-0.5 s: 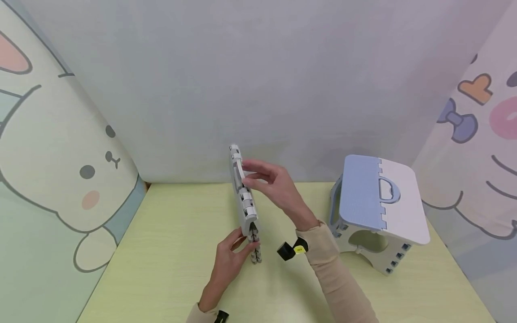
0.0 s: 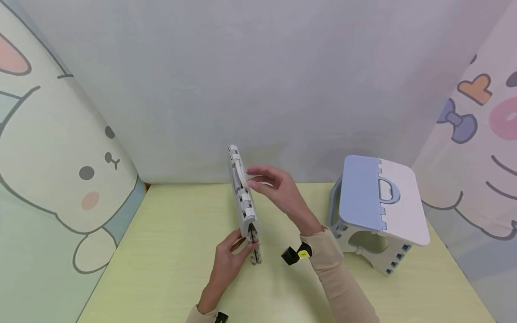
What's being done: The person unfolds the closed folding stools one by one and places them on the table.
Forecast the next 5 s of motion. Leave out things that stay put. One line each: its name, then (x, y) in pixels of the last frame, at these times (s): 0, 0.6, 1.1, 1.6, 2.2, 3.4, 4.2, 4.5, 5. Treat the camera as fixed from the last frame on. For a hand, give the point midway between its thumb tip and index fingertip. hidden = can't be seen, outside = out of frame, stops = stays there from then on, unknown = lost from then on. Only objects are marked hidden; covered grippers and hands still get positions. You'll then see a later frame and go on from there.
right hand: (249, 179) (256, 191) (258, 200) (260, 207) (260, 215) (257, 228) (255, 234) (255, 238) (253, 240)

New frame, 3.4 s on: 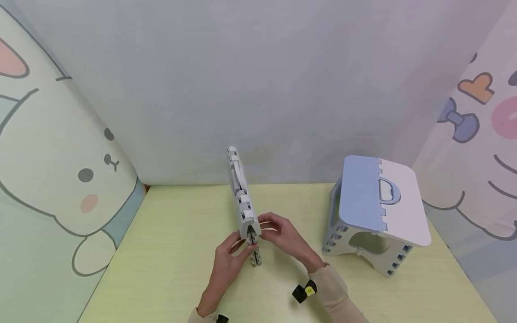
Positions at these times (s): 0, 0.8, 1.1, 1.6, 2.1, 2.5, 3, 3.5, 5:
left hand: (253, 240) (254, 242) (254, 242) (254, 242) (253, 242) (252, 241) (250, 240) (247, 241) (241, 241)
right hand: (256, 230) (254, 236) (254, 239) (253, 241) (252, 242) (252, 241) (255, 239) (259, 237) (267, 234)

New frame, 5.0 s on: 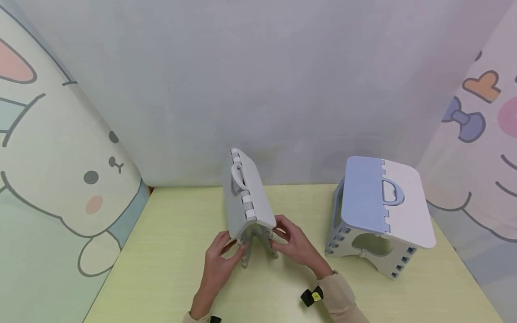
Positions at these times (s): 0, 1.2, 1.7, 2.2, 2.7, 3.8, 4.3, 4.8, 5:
left hand: (243, 242) (238, 242) (236, 243) (235, 242) (234, 242) (234, 243) (233, 243) (229, 243) (226, 243)

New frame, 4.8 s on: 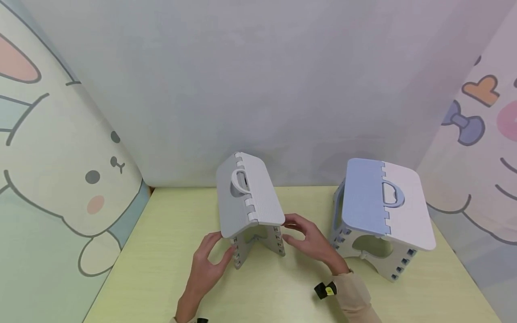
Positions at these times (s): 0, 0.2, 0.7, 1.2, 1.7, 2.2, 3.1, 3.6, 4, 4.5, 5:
left hand: (230, 244) (227, 244) (221, 239) (216, 236) (216, 233) (222, 231) (233, 232) stops
right hand: (280, 231) (281, 229) (285, 222) (288, 218) (287, 215) (285, 214) (275, 223) stops

